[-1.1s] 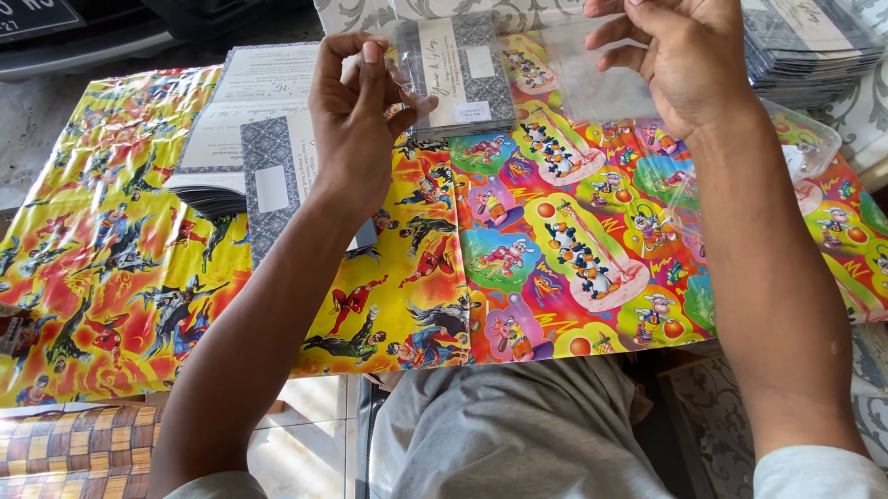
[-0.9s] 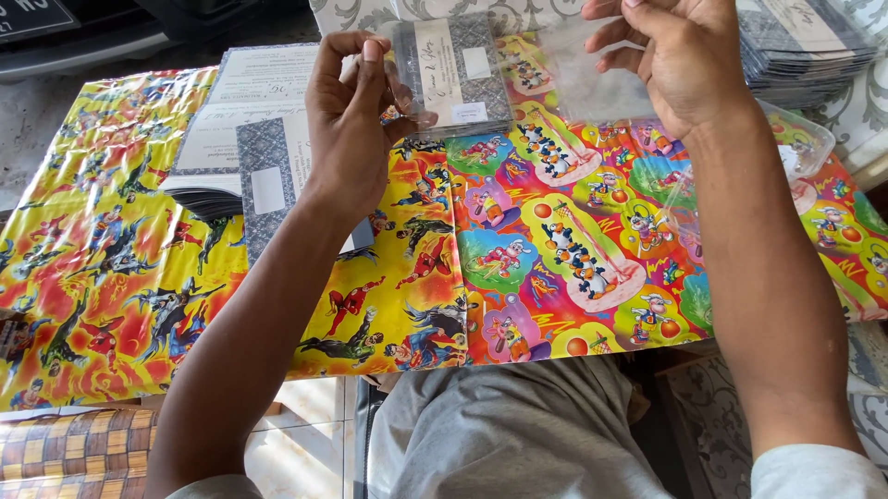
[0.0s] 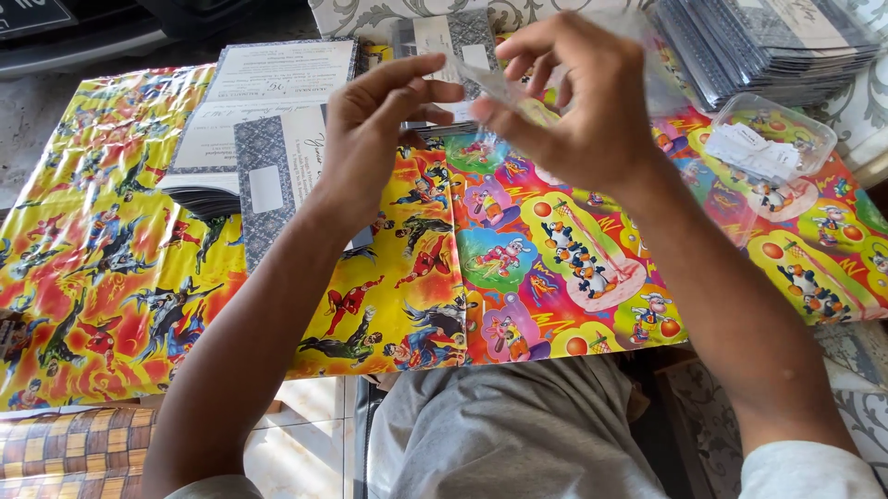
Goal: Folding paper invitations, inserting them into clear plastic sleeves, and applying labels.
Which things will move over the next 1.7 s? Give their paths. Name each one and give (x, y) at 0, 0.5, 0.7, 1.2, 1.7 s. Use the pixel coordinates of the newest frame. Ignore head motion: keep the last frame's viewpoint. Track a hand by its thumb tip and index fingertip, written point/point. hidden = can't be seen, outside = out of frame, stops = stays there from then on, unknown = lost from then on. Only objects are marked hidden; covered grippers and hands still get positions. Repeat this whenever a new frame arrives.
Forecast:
clear plastic sleeve: (502, 97) (484, 114) (461, 94) (436, 91) (413, 113)
left hand: (423, 84)/(444, 63) (445, 100)/(468, 86) (438, 92)/(417, 44) (420, 67)/(391, 74) (380, 43)/(300, 12)
right hand: (477, 100)/(505, 57) (486, 97)/(476, 82) (505, 96)/(488, 81) (510, 76)/(495, 76) (459, 122)/(445, 107)

